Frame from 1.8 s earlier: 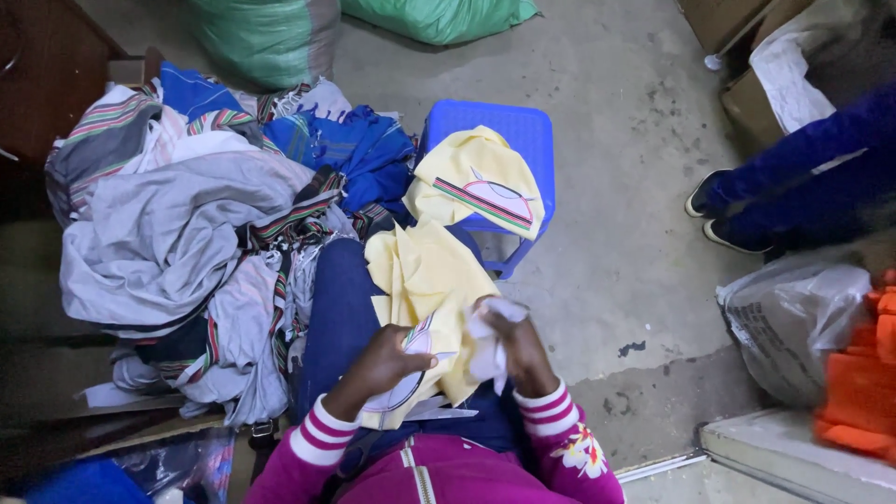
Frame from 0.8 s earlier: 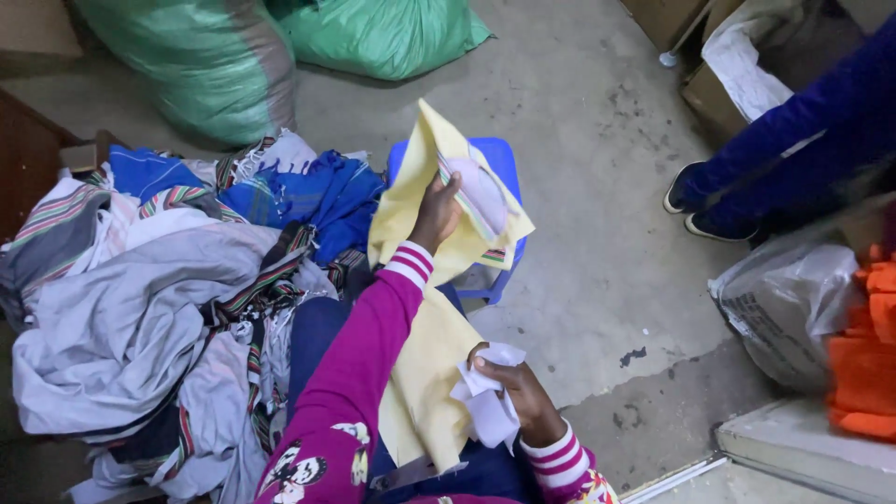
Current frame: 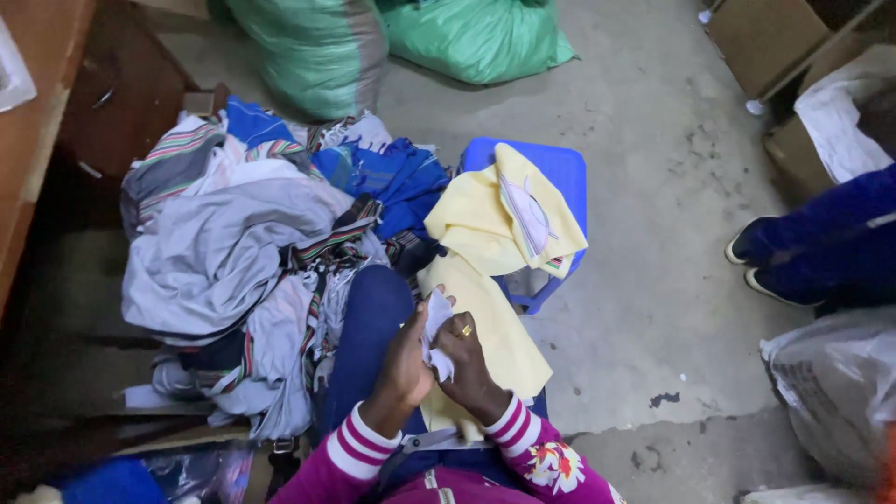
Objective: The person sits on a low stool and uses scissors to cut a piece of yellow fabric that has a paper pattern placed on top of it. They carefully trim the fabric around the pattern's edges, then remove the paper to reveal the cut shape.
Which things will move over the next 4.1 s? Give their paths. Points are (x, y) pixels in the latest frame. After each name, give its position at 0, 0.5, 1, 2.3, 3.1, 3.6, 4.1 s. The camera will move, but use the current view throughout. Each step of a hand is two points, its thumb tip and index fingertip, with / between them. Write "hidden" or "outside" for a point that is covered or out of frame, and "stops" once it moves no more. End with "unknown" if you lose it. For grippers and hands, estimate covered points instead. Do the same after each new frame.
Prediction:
bunch of white paper scraps: (437, 336) (340, 350) (133, 391) (156, 381) hidden hidden hidden
yellow fabric piece with red shield design: (493, 329) (493, 329) (493, 329) (493, 329) (464, 359) (403, 338) (364, 382)
yellow embroidered fabric with white backing: hidden hidden hidden hidden hidden (473, 349) (484, 374)
left hand: (422, 302)/(440, 293) (363, 350)/(374, 328) (191, 396)/(196, 397) (298, 395)/(291, 405) (465, 372)/(457, 331) (396, 373)/(407, 341) (324, 386)/(336, 363)
right hand: (430, 353)/(440, 350) (447, 401)/(432, 327) (476, 352)/(470, 323) (511, 330)/(527, 332) (501, 334)/(489, 330) (515, 380)/(504, 378) (537, 379)/(536, 381)

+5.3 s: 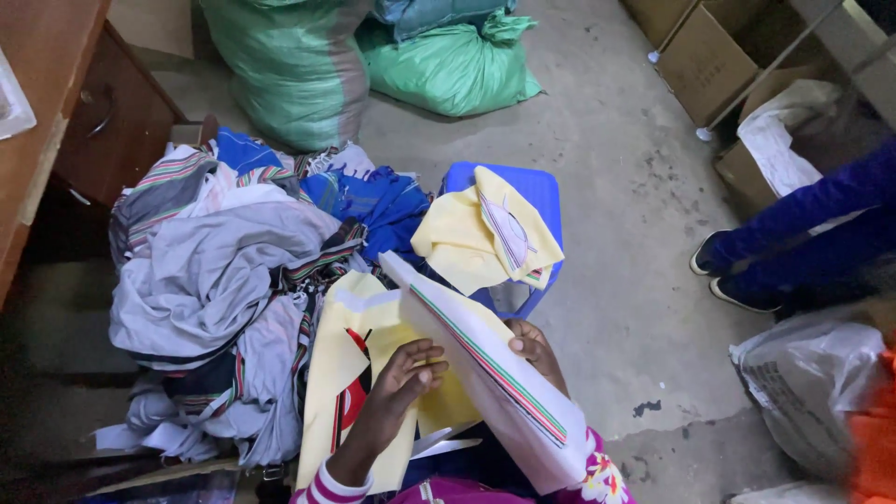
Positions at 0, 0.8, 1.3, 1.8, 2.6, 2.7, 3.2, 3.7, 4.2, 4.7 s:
yellow embroidered fabric with white backing: (483, 371) (449, 356) (442, 353) (455, 356) (497, 331) (500, 332) (467, 369) (467, 392) (481, 365) (472, 373)
torn white backing paper: hidden hidden hidden hidden (382, 348) (404, 358) (443, 378) (445, 363) (486, 427) (246, 336)
left hand: (430, 373)/(436, 350) (410, 349)/(413, 331) (428, 362)/(442, 347) (451, 377)/(463, 368) (409, 371)/(398, 369) (431, 370)/(429, 370) (443, 370)/(444, 363) (435, 380)/(440, 364) (436, 385)/(444, 399) (327, 339)/(305, 313)
right hand: (512, 341)/(522, 349) (490, 357)/(458, 336) (452, 349)/(444, 331) (445, 353)/(460, 365) (509, 316)/(500, 297) (510, 319)/(502, 300) (531, 316)/(591, 298) (453, 375)/(443, 367) (452, 344)/(474, 365) (484, 333)/(497, 352)

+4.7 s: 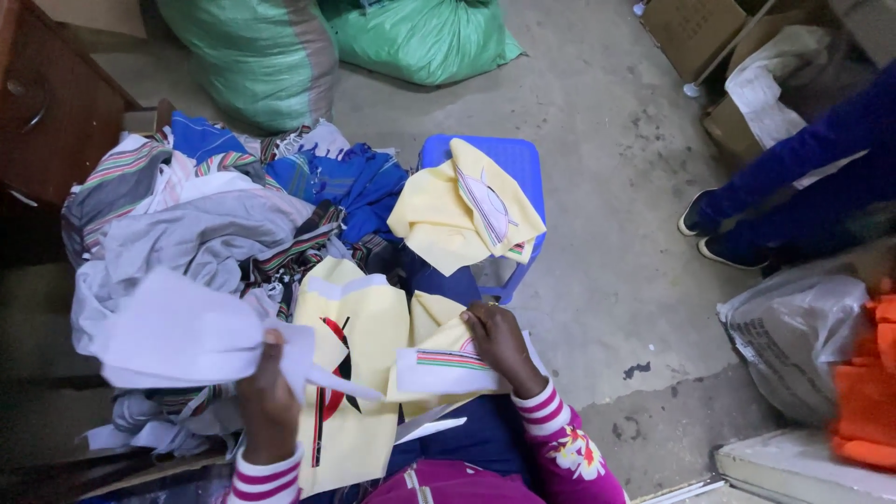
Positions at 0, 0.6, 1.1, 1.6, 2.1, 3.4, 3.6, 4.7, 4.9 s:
yellow embroidered fabric with white backing: (451, 357) (438, 358) (432, 356) (464, 358) (457, 353) (464, 339) (464, 340) (434, 343) (434, 344)
torn white backing paper: (203, 339) (371, 341) (378, 331) (365, 322) (351, 324) (424, 340) (426, 358) (422, 345) (415, 350)
left hand: (292, 336)/(268, 309) (388, 362)/(385, 338) (384, 350)/(381, 351) (389, 347)/(393, 348) (383, 350)/(374, 369) (426, 387)/(435, 361) (395, 385)/(417, 362) (365, 499)/outside (346, 493)/(339, 503)
right hand: (461, 316)/(476, 334) (458, 320)/(464, 335) (442, 316)/(441, 317) (398, 364)/(404, 368) (406, 356)/(401, 362) (419, 329)/(414, 328) (425, 323)/(423, 327) (408, 329)/(416, 353) (399, 333)/(393, 347)

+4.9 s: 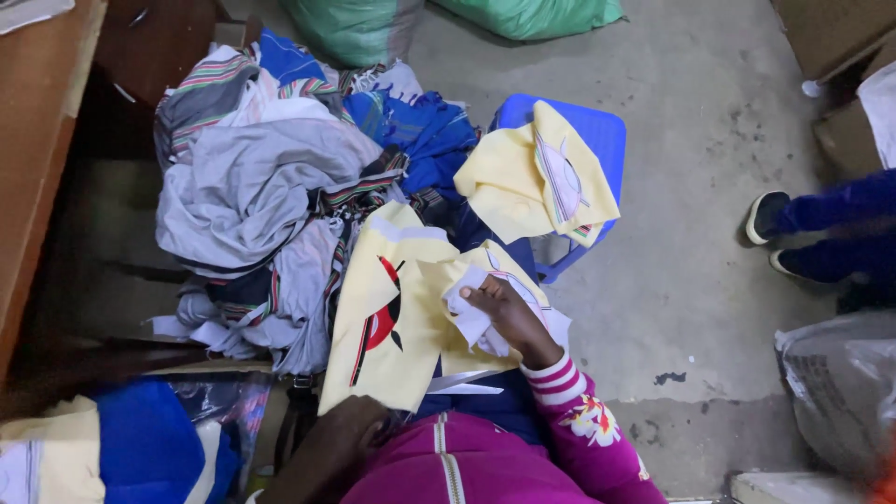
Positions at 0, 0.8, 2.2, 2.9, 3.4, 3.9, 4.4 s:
torn white backing paper: (473, 311) (504, 327) (497, 324) (492, 342) (480, 355) (533, 336) (616, 320)
scissors with gray handles: (451, 384) (409, 395) (419, 362) (435, 337) (441, 338) (403, 305) (426, 403)
left hand: (379, 427)/(371, 434) (361, 423)/(361, 397) (411, 403)/(404, 396) (398, 381)/(396, 370) (415, 381)/(409, 371) (414, 363)/(410, 348) (368, 452)/(378, 416)
right hand: (461, 290)/(451, 303) (494, 302)/(479, 300) (485, 305)/(476, 318) (475, 320)/(469, 333) (465, 332)/(469, 344) (532, 311)/(512, 301) (629, 283)/(595, 296)

